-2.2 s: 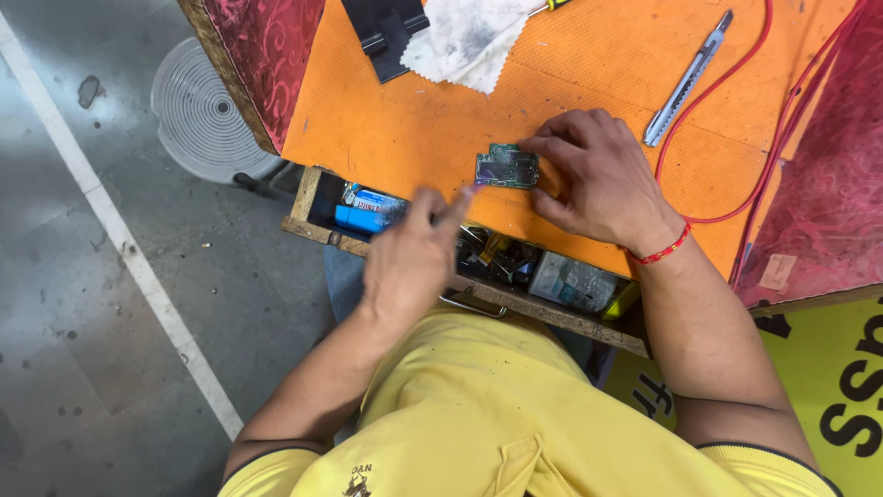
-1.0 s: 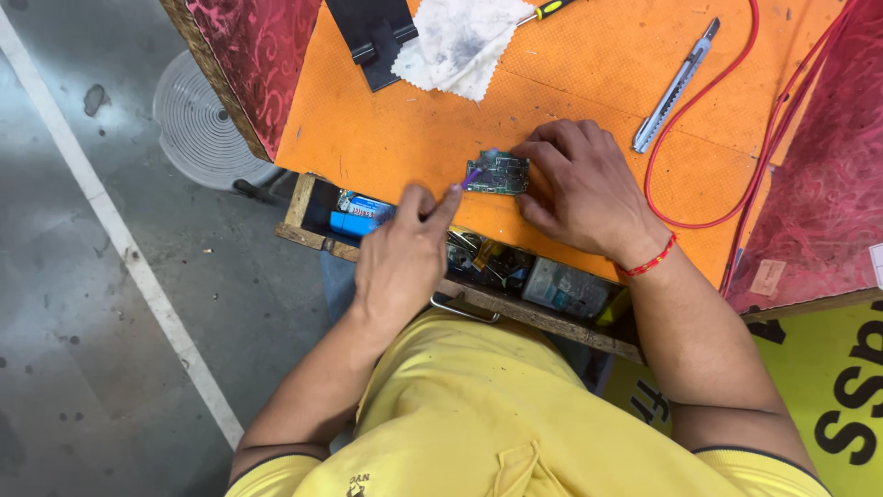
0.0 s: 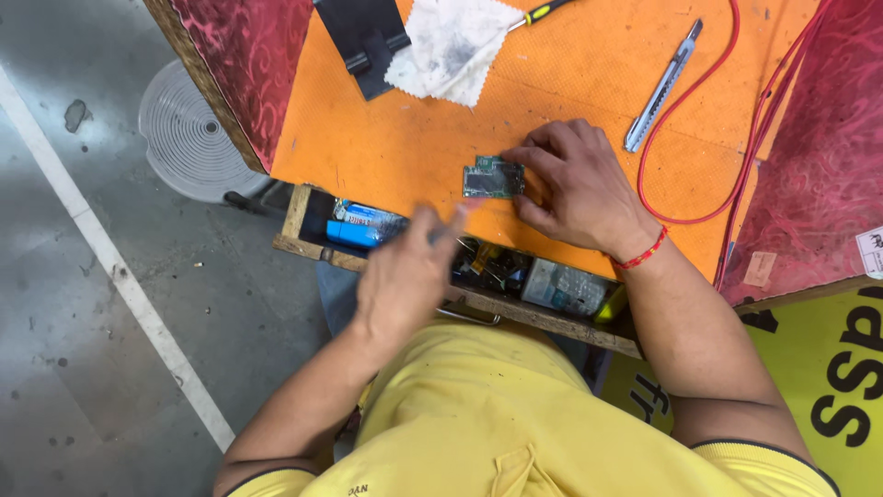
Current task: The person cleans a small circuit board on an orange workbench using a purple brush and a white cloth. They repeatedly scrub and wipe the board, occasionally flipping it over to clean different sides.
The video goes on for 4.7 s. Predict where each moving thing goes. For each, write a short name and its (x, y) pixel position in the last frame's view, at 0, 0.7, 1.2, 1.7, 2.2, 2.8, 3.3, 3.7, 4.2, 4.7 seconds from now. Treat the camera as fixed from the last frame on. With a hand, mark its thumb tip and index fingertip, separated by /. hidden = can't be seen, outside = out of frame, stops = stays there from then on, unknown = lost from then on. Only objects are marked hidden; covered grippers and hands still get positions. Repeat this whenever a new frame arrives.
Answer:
purple toothbrush: (462, 214) (458, 205) (455, 202) (474, 216) (477, 218) (461, 195) (456, 205) (459, 207) (453, 199) (461, 218)

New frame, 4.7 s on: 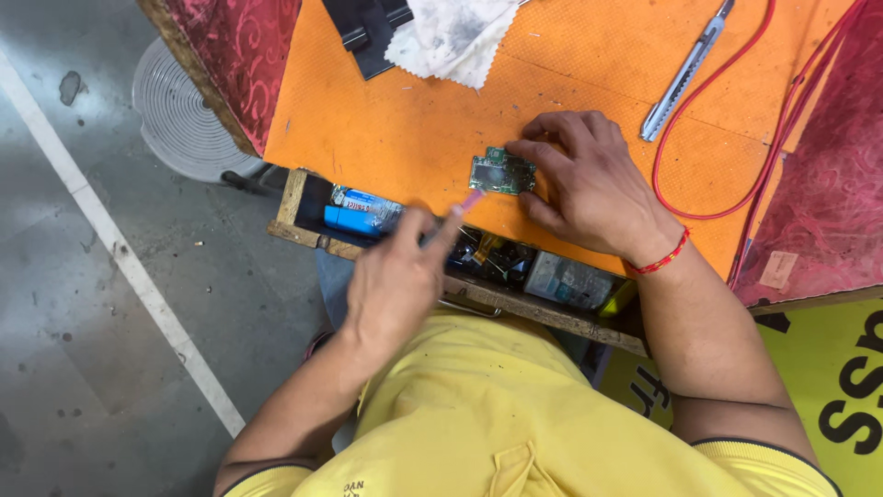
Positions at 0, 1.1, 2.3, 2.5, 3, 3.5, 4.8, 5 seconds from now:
purple toothbrush: (462, 208) (463, 187) (467, 189) (464, 202) (524, 221) (542, 153) (537, 147) (533, 157)
left hand: (430, 255)/(457, 214) (438, 234)/(462, 194) (439, 236)/(465, 195) (436, 234)/(460, 193) (505, 229)/(511, 233) (480, 195)/(470, 151) (501, 196)/(481, 163) (500, 195)/(481, 164)
right hand: (527, 203)/(511, 151) (526, 203)/(519, 152) (529, 203)/(521, 152) (527, 203)/(522, 152) (512, 238)/(500, 219) (545, 189)/(546, 141) (559, 195)/(538, 145) (560, 198)/(537, 153)

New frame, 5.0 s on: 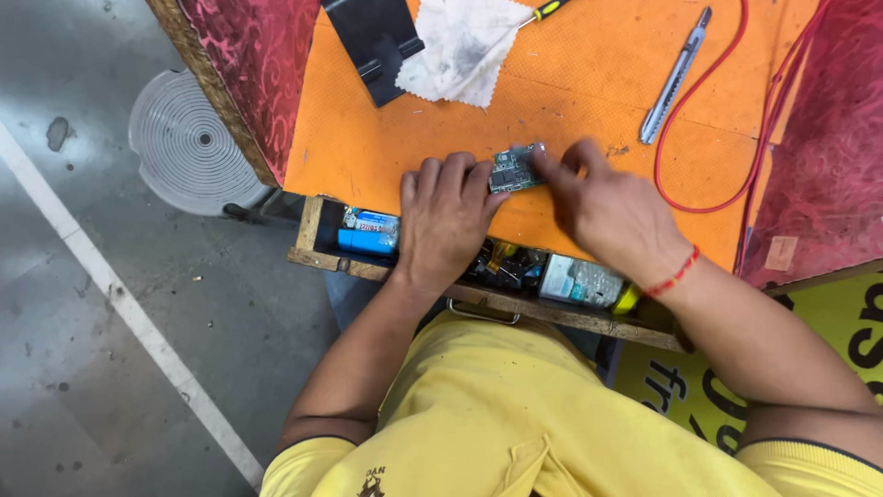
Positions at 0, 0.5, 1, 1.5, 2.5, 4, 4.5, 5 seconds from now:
purple toothbrush: (535, 164) (525, 156) (511, 176) (512, 187) (545, 175) (512, 169) (512, 175) (526, 147)
left hand: (506, 202)/(486, 174) (504, 213)/(495, 203) (499, 207)/(494, 190) (506, 198)/(490, 166) (502, 199)/(488, 172) (494, 205)/(489, 197) stops
right hand: (564, 201)/(539, 159) (552, 198)/(535, 152) (544, 210)/(517, 169) (547, 228)/(522, 176) (575, 219)/(545, 171) (542, 221)/(524, 178) (548, 226)/(521, 182) (549, 208)/(532, 154)

